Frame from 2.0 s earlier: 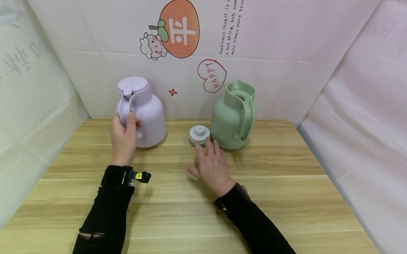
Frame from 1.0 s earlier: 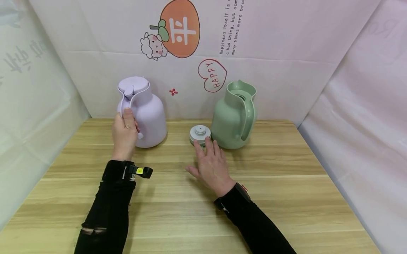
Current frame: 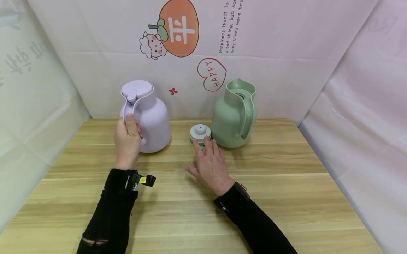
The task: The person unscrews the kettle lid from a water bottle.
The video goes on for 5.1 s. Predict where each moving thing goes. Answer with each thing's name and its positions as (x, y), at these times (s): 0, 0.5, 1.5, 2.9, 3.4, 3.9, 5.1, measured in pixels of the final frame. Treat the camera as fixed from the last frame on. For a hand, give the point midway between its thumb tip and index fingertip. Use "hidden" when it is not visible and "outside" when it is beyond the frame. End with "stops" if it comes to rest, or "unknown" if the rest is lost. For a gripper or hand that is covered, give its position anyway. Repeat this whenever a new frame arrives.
lavender thermos kettle: (149, 123) (151, 125) (155, 127) (161, 132) (164, 135) (167, 137) (175, 140)
lavender kettle lid: (137, 89) (140, 91) (146, 95) (155, 100) (158, 102) (162, 105) (172, 109)
left hand: (138, 119) (140, 122) (146, 126) (157, 134) (161, 138) (165, 142) (175, 148)
right hand: (194, 153) (192, 150) (169, 124) (176, 130) (180, 132) (183, 135) (191, 139)

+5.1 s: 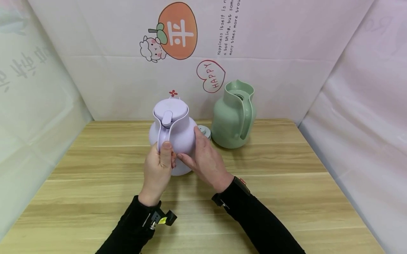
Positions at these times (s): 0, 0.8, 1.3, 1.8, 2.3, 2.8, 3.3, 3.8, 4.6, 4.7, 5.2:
lavender thermos kettle: (175, 140) (175, 140) (175, 141) (175, 142) (178, 149) (176, 150) (177, 150) (177, 148) (175, 145) stops
right hand: (191, 140) (190, 139) (190, 139) (195, 133) (166, 104) (161, 116) (163, 113) (166, 116) (162, 112) stops

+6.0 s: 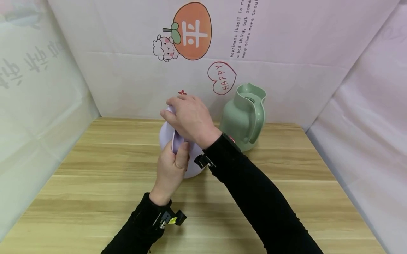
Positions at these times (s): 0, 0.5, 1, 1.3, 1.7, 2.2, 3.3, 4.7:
right hand: (168, 107) (169, 109) (169, 113) (169, 113) (168, 104) (170, 107) (172, 111) (173, 115)

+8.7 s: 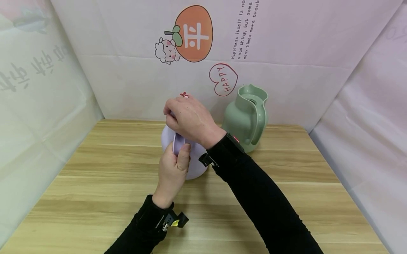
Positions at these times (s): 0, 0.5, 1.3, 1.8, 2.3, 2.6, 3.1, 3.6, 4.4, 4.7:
right hand: (173, 114) (172, 105) (173, 110) (174, 112) (175, 114) (174, 113) (175, 113) (174, 115) (167, 107) (168, 107)

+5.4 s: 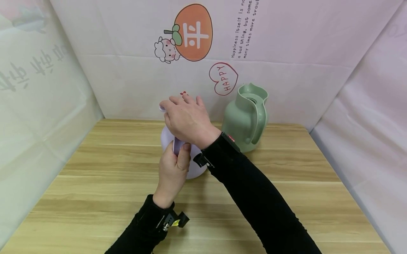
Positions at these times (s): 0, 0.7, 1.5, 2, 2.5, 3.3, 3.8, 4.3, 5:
right hand: (168, 109) (166, 113) (165, 118) (167, 121) (172, 122) (174, 116) (178, 114) stops

